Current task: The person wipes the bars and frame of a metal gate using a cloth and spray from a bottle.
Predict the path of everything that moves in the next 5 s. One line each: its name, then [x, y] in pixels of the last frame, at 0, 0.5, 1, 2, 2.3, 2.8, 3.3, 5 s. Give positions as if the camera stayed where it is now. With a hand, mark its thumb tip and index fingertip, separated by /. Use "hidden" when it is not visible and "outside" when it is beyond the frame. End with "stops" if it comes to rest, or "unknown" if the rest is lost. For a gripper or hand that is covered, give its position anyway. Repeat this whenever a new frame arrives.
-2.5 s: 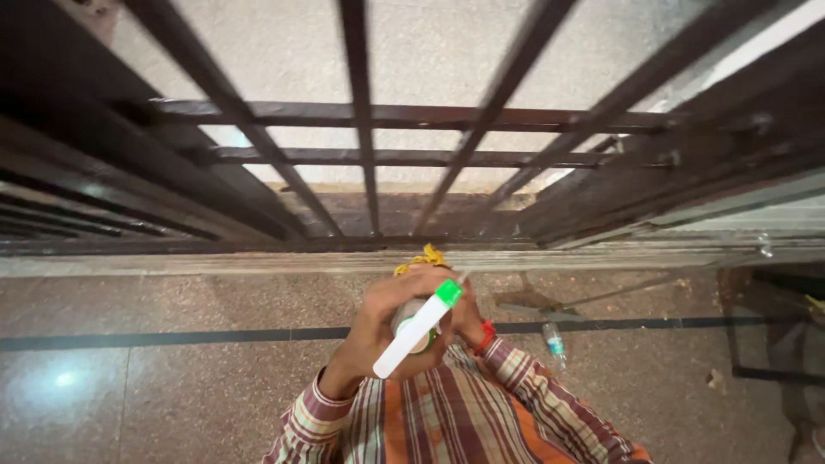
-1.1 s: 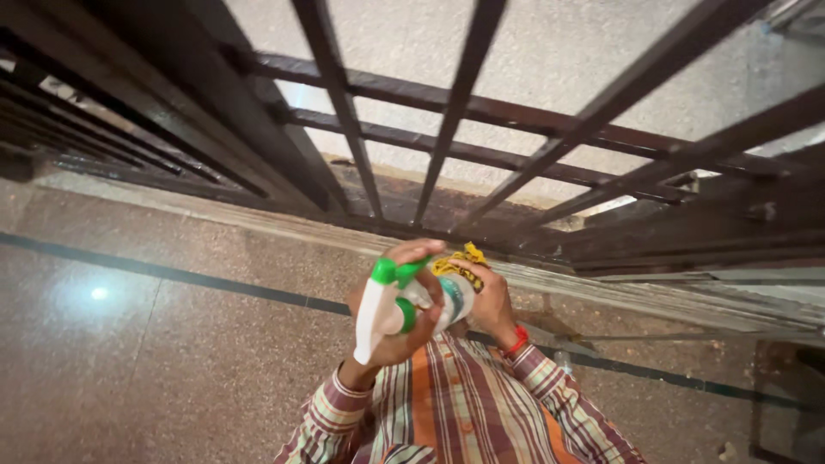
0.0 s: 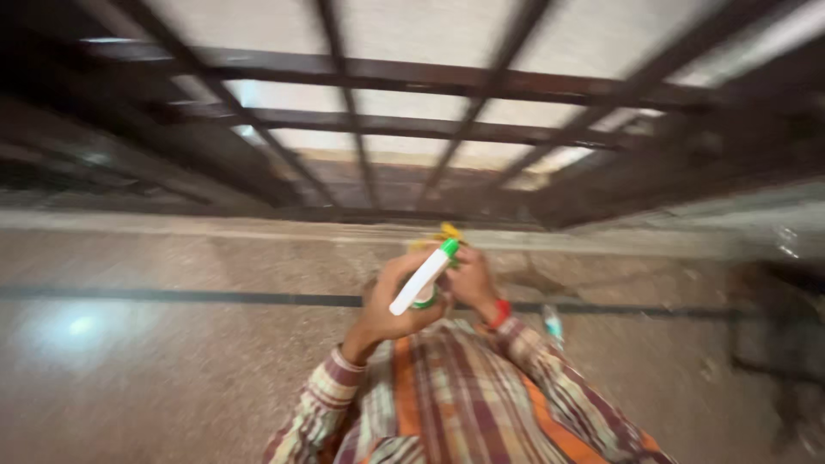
clear spray bottle with white and green trigger head: [423, 284] [304, 293] [210, 293] [141, 255] [24, 125] outside outside outside
yellow cloth: [445, 237] [428, 255] [423, 260] [420, 265] [422, 266] [420, 261] [395, 223] [158, 78]
left hand: [444, 299]/[437, 254] [333, 277]/[312, 234] [243, 262]/[189, 216] [179, 211]/[120, 150] [59, 53]/[20, 28] [16, 40]/outside [36, 54]/outside [204, 107]/[138, 86]
right hand: [434, 263]/[430, 247] [426, 265]/[422, 250] [422, 271]/[415, 257] [420, 275]/[413, 262] [421, 276]/[415, 262] [421, 272]/[415, 257] [391, 242]/[384, 223] [600, 149]/[649, 113]

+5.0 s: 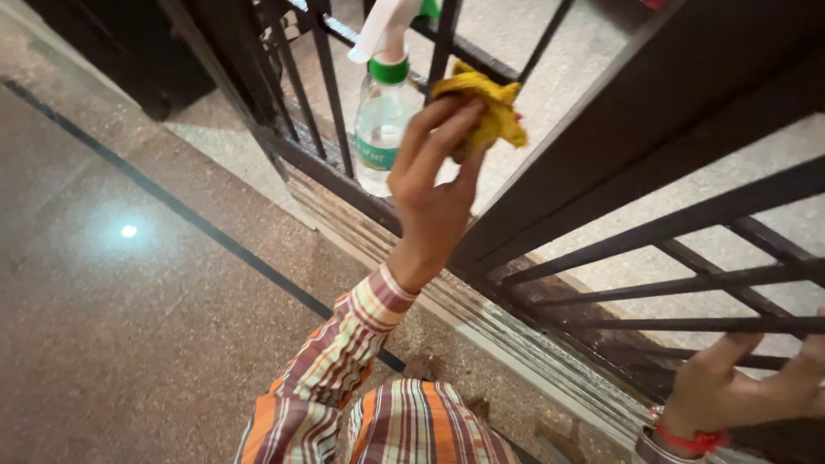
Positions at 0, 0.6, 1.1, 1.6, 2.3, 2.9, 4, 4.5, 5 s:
yellow cloth: [482, 108] [475, 116] [455, 131] [446, 153] [462, 130] [627, 124] [583, 156] [456, 250] [590, 194]
left hand: [486, 137]/[474, 108] [480, 147]/[471, 125] [467, 149]/[449, 133] [458, 164]/[438, 150] [467, 156]/[447, 140] [593, 171]/[600, 151] [575, 197]/[581, 186] [467, 267]/[468, 253] [583, 217]/[573, 191]
right hand: [746, 323]/[810, 317] [752, 338]/[821, 335] [767, 329]/outside [716, 308]/[818, 305] [721, 306]/outside [722, 302]/outside [712, 304]/[816, 309] [711, 304]/[812, 305] [717, 301]/outside

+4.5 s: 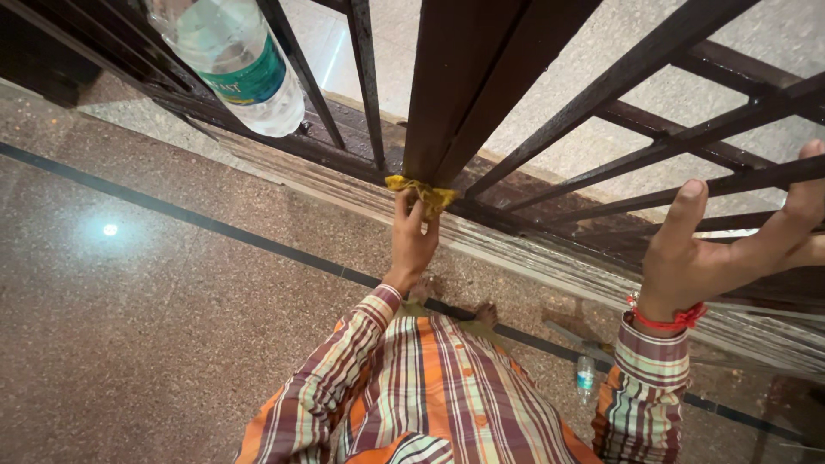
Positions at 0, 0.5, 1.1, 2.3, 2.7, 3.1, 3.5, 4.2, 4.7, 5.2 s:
yellow cloth: [420, 195] [523, 99] [441, 175] [483, 158] [450, 205] [572, 124] [467, 175] [511, 179] [506, 172] [478, 216]
left hand: [437, 209]/[433, 194] [525, 128]/[500, 100] [451, 193]/[439, 178] [509, 189]/[502, 163] [473, 221]/[460, 205] [592, 188]/[590, 147] [502, 205]/[497, 184] [532, 206]/[508, 179] [527, 206]/[523, 185] [489, 236]/[479, 224]
right hand: [689, 186]/[800, 159] [695, 182]/[816, 158] [699, 193]/[804, 167] [665, 201]/[770, 169] [658, 192]/[758, 169] [637, 180]/[728, 161] [621, 181]/[673, 153] [608, 185]/[626, 148] [617, 186]/[618, 150] [607, 198]/[627, 167]

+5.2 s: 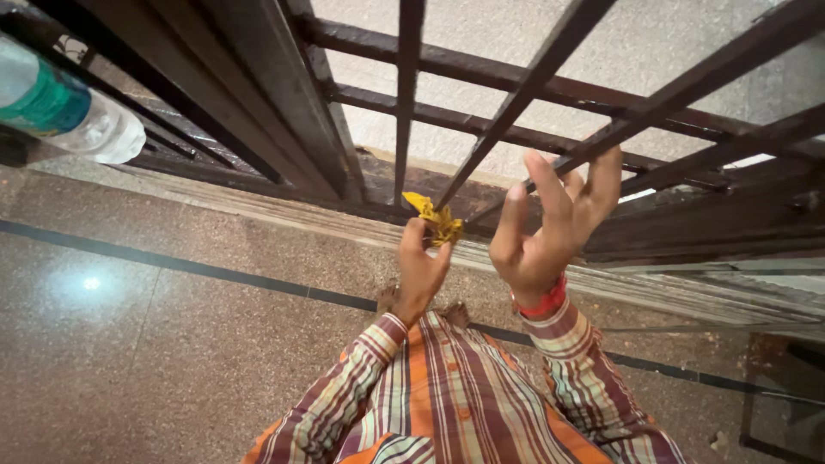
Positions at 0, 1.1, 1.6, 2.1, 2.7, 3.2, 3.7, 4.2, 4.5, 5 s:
yellow cloth: [436, 219] [463, 207] [509, 206] [568, 184] [480, 230] [733, 185] [508, 234] [601, 270] outside [582, 237]
left hand: [448, 237]/[437, 227] [471, 229]/[460, 213] [529, 221]/[511, 203] [586, 220]/[584, 202] [489, 252]/[492, 232] [686, 234]/[709, 211] [500, 257]/[510, 239] [557, 283]/[579, 257] [535, 239]/[533, 214] [520, 204]/[534, 186]
right hand: [532, 189]/[538, 159] [521, 256]/[519, 247] [647, 240]/[673, 219] [712, 225]/[724, 226] [697, 216]/[722, 220] [680, 219]/[705, 217] [658, 236]/[677, 230] [601, 280]/[620, 258] outside [565, 257]/[586, 239]

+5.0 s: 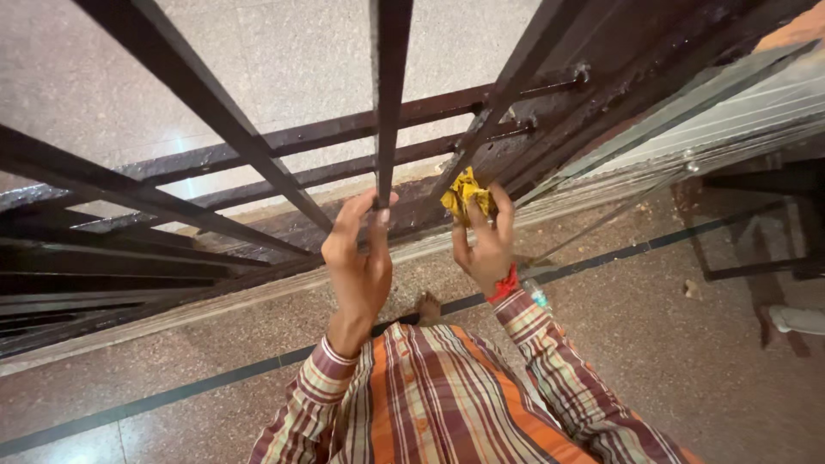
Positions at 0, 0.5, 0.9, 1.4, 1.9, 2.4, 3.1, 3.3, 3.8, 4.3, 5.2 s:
yellow cloth: [467, 197] [533, 147] [482, 216] [605, 143] [509, 199] [580, 150] [459, 235] [439, 229] [434, 226] [397, 226] [390, 233]
left hand: [382, 207]/[382, 186] [383, 207]/[383, 188] [384, 208]/[385, 193] [382, 209]/[384, 192] [380, 209]/[381, 195] [382, 209]/[380, 191] [384, 205]/[381, 189] [385, 207]/[380, 188] [381, 207]/[383, 193] [385, 212]/[385, 190] [354, 255]/[350, 245]
right hand: [465, 221]/[469, 198] [530, 161]/[539, 138] [491, 219]/[507, 193] [590, 137]/[646, 127] [517, 208]/[532, 193] [567, 147]/[602, 131] [466, 238]/[473, 220] [438, 231]/[444, 211] [444, 248]/[437, 224] [405, 244]/[394, 215] [407, 254]/[395, 238]

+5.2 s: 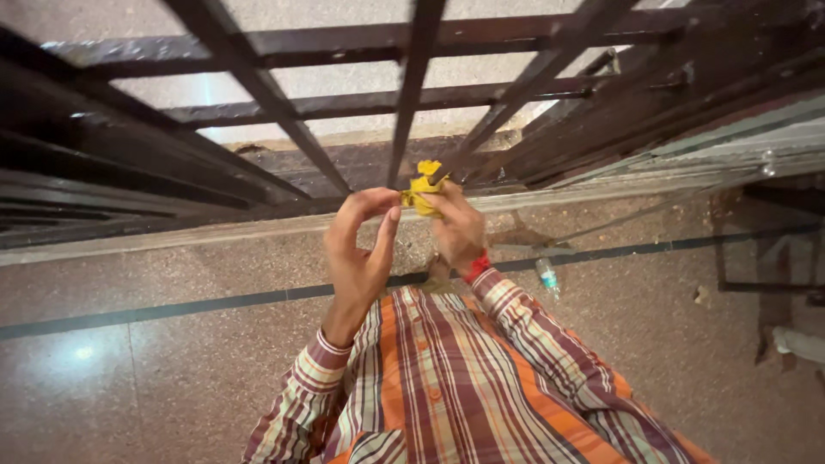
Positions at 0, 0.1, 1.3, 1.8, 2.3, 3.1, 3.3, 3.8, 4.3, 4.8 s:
yellow cloth: [425, 188] [435, 194] [473, 172] [497, 174] [469, 185] [497, 178] [498, 171] [474, 188] [452, 183] [444, 186]
left hand: [395, 206]/[392, 195] [389, 211]/[386, 200] [456, 207]/[416, 137] [426, 183]/[422, 156] [418, 182]/[401, 147] [423, 186]/[393, 146] [425, 187]/[396, 146] [428, 182]/[401, 142] [424, 186]/[397, 148] [416, 188]/[393, 154]
right hand: [439, 213]/[429, 194] [445, 211]/[442, 198] [472, 194]/[478, 173] [482, 194]/[510, 174] [470, 211]/[477, 188] [501, 177]/[510, 162] [503, 170]/[506, 158] [475, 190]/[488, 172] [449, 191]/[453, 189] [450, 199]/[451, 168]

